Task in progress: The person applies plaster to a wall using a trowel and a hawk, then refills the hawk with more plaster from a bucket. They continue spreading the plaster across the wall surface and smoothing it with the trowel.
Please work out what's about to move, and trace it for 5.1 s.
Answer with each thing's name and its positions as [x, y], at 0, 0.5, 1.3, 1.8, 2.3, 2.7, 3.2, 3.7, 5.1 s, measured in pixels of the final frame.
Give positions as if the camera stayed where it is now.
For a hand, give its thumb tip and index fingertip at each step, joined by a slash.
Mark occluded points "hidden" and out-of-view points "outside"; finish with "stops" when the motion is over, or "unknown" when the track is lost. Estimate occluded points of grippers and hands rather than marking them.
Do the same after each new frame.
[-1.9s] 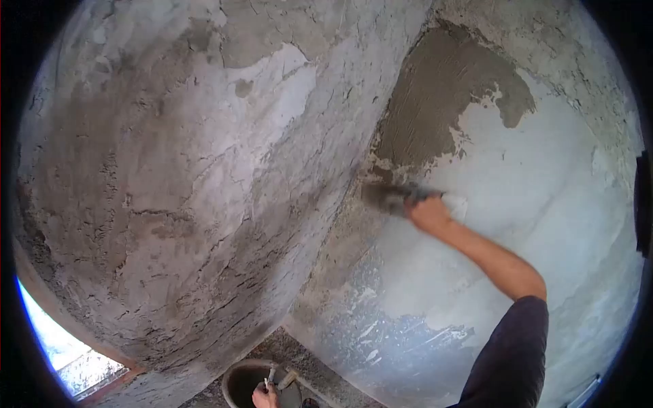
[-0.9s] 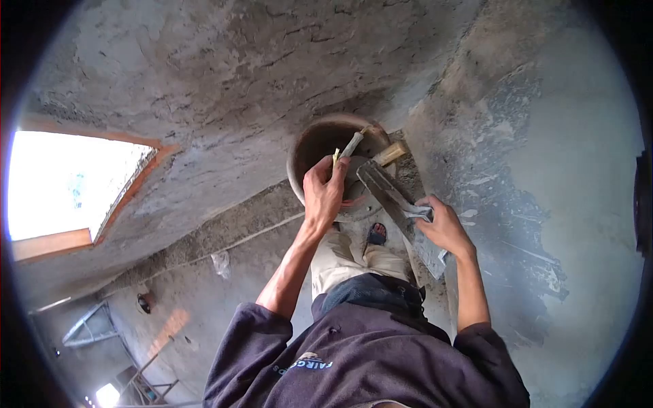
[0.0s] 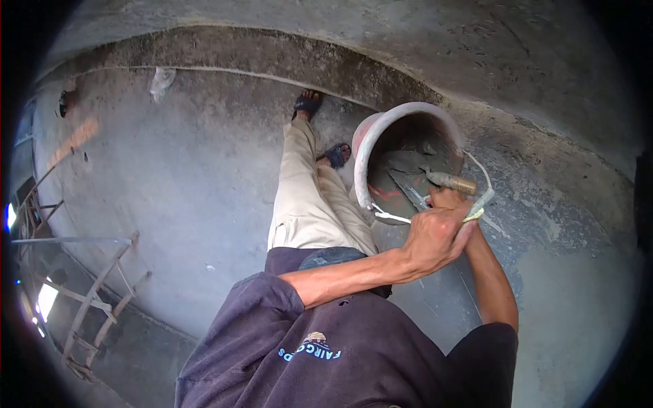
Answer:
plastic mortar bucket: [408, 161] [398, 171] [503, 214] [460, 123] [427, 76] [423, 89] [415, 83] [411, 104] [395, 57]
rectangular steel finishing trowel: [410, 192] [391, 202] [441, 260] [553, 311] hidden hidden hidden hidden hidden
small wooden-handled trowel: [434, 177] [418, 193] [530, 236] [501, 156] [472, 126] [468, 134] [470, 124] [470, 128] [450, 96]
left hand: [471, 222]/[472, 211] [466, 234]/[467, 220] [531, 227]/[523, 210] [513, 119]/[505, 116] [480, 96]/[464, 96] [476, 107]/[460, 103] [458, 110]/[452, 106] [462, 122]/[456, 118] [437, 78]/[429, 78]
right hand: [429, 201]/[438, 195] [408, 216]/[406, 204] [494, 275]/[494, 259] [563, 339]/[565, 317] unknown

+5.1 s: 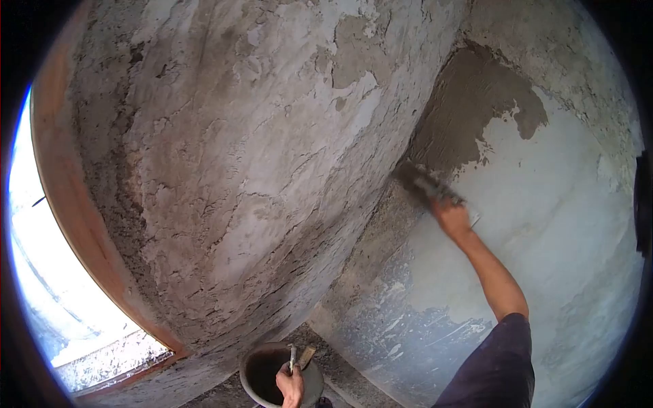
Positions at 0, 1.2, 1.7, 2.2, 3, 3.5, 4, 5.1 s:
plastic mortar bucket: [281, 375] [295, 372] [292, 369] [311, 358] [307, 358] [303, 358] [308, 361] [310, 363]
rectangular steel finishing trowel: [434, 193] [439, 190] [485, 120] [466, 127] [464, 128] [487, 108] [441, 210] [480, 150]
small wooden-handled trowel: [304, 362] [320, 361] [317, 357] [330, 343] [328, 346] [326, 347] [329, 351] [332, 355]
left hand: [295, 366]/[294, 366] [309, 363]/[307, 363] [309, 357]/[305, 356] [321, 347]/[317, 346] [320, 345]/[319, 346] [315, 348]/[313, 348] [318, 348]/[314, 349] [320, 351]/[317, 353]
right hand: [443, 211]/[434, 198] [447, 206]/[440, 193] [502, 127]/[509, 114] [475, 132]/[479, 120] [476, 140]/[474, 127] [497, 109]/[502, 102] [445, 213]/[446, 207] [488, 165]/[487, 153]

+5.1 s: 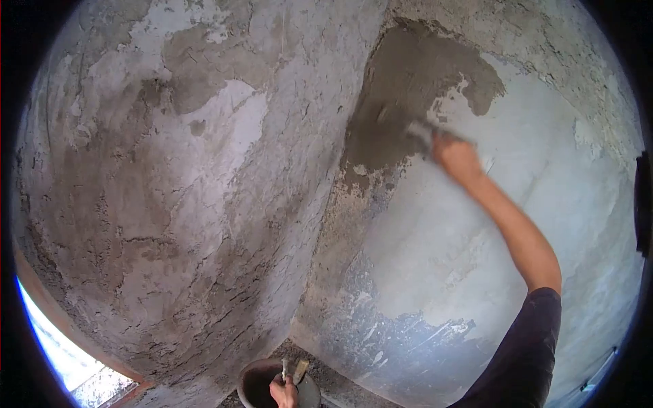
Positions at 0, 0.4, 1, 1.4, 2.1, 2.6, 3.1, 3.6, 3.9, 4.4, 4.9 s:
plastic mortar bucket: [278, 386] [283, 384] [278, 384] [278, 382] [277, 382] [274, 385] [274, 393] [267, 393] stops
rectangular steel finishing trowel: [426, 137] [452, 99] [403, 151] [402, 121] [408, 124] [422, 106] [369, 220] [386, 234] [412, 156] [410, 272] [403, 166]
small wooden-handled trowel: [299, 375] [304, 376] [301, 377] [296, 371] [296, 372] [295, 376] [295, 382] [288, 382] stops
left hand: [285, 373]/[284, 375] [289, 373]/[288, 373] [287, 375]/[287, 375] [286, 371]/[285, 373] [284, 372]/[283, 373] [283, 376]/[283, 376] [282, 384]/[281, 385] [277, 386]/[276, 387] stops
right hand: [438, 153]/[436, 139] [464, 102]/[470, 91] [417, 159]/[412, 146] [419, 129]/[420, 121] [416, 128]/[414, 116] [431, 110]/[434, 97] [392, 227]/[387, 218] [395, 241]/[391, 228] [421, 166]/[426, 145] [418, 278]/[411, 265] [417, 183]/[416, 167]

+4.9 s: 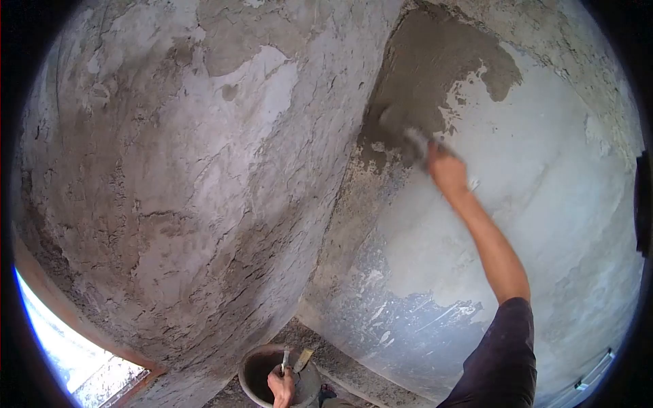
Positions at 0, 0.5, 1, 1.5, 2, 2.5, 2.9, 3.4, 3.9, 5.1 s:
plastic mortar bucket: [279, 376] [275, 386] [280, 376] [317, 356] [325, 359] [315, 362] [318, 367] [314, 369] [311, 377] [304, 384]
rectangular steel finishing trowel: [421, 145] [412, 174] [350, 336] [348, 334] [369, 328] [319, 367] [306, 379] [298, 375] [299, 375] [291, 381]
small wooden-handled trowel: [301, 364] [296, 372] [303, 359] [333, 347] [338, 347] [330, 344] [333, 347] [327, 349] [337, 365] [325, 376]
left hand: [287, 368]/[286, 370] [285, 374]/[283, 375] [290, 364]/[287, 367] [320, 343]/[312, 345] [321, 346]/[311, 346] [332, 362]/[325, 362] [339, 365]/[332, 365] stops
right hand: [435, 162]/[434, 146] [417, 191]/[413, 171] [354, 332]/[364, 326] [363, 330]/[357, 330] [373, 341]/[371, 328] [333, 362]/[324, 367] [309, 371]/[304, 373] [323, 377]/[317, 368] [342, 360]/[335, 357] [335, 370]/[324, 367]

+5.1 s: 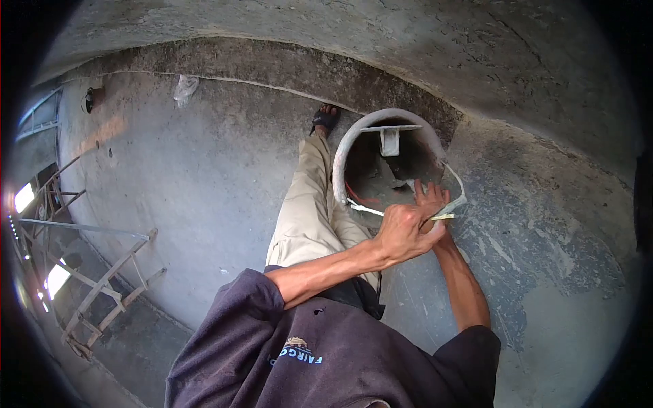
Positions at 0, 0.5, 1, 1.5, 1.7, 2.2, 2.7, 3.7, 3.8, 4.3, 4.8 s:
plastic mortar bucket: [389, 163] [383, 169] [400, 158] [393, 172] [390, 175] [395, 172] [425, 166] [417, 167] [418, 164] [402, 131] [373, 116]
rectangular steel finishing trowel: [390, 137] [392, 136] [415, 123] [407, 131] [412, 136] [417, 133] [412, 86] [412, 75] [427, 76] [430, 38] [395, 37]
small wooden-handled trowel: [403, 184] [370, 193] [421, 179] [402, 187] [394, 190] [375, 199] [431, 232] hidden hidden hidden hidden
left hand: [436, 225]/[440, 210] [432, 222]/[434, 208] [437, 218]/[444, 198] [444, 210]/[448, 190] [442, 215]/[445, 197] [446, 217]/[450, 203] [462, 179]/[455, 164] [462, 159]/[451, 148] [462, 159]/[449, 148] [447, 142]/[432, 135] [426, 131]/[421, 117]
right hand: [416, 199]/[420, 180] [391, 215]/[395, 194] [439, 192]/[441, 173] [424, 206]/[426, 194] [418, 208]/[420, 196] [411, 219]/[413, 209] [426, 269]/[440, 256] unknown

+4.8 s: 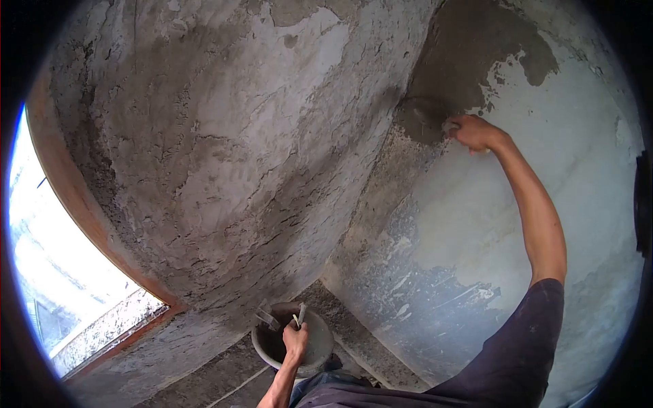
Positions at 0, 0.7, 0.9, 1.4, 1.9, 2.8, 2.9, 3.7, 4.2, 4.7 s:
plastic mortar bucket: [292, 340] [284, 335] [277, 338] [280, 335] [287, 333] [309, 321] [307, 325] [307, 327] [303, 322] [293, 323]
rectangular steel finishing trowel: [265, 316] [258, 307] [251, 311] [256, 308] [263, 306] [295, 289] [298, 288] [354, 285] [422, 178] [430, 142]
small wooden-handled trowel: [435, 118] [452, 151] [453, 167] [416, 150] [451, 176] [338, 332] [336, 334] [335, 342] [326, 332] [318, 331]
left hand: [304, 324]/[300, 323] [296, 323]/[292, 322] [291, 326]/[287, 325] [292, 326]/[287, 325] [299, 324]/[295, 326] [325, 317]/[320, 323] [326, 320]/[322, 325] [329, 327]/[327, 326] [317, 316]/[314, 318] [308, 317]/[306, 319]
right hand: [451, 135]/[451, 124] [464, 173]/[467, 165] [466, 189]/[472, 180] [430, 174]/[433, 156] [460, 212]/[465, 188] [352, 285]/[351, 280] [333, 281]/[329, 276] [362, 296]/[361, 288] [439, 198]/[452, 187] [435, 145]/[440, 137]

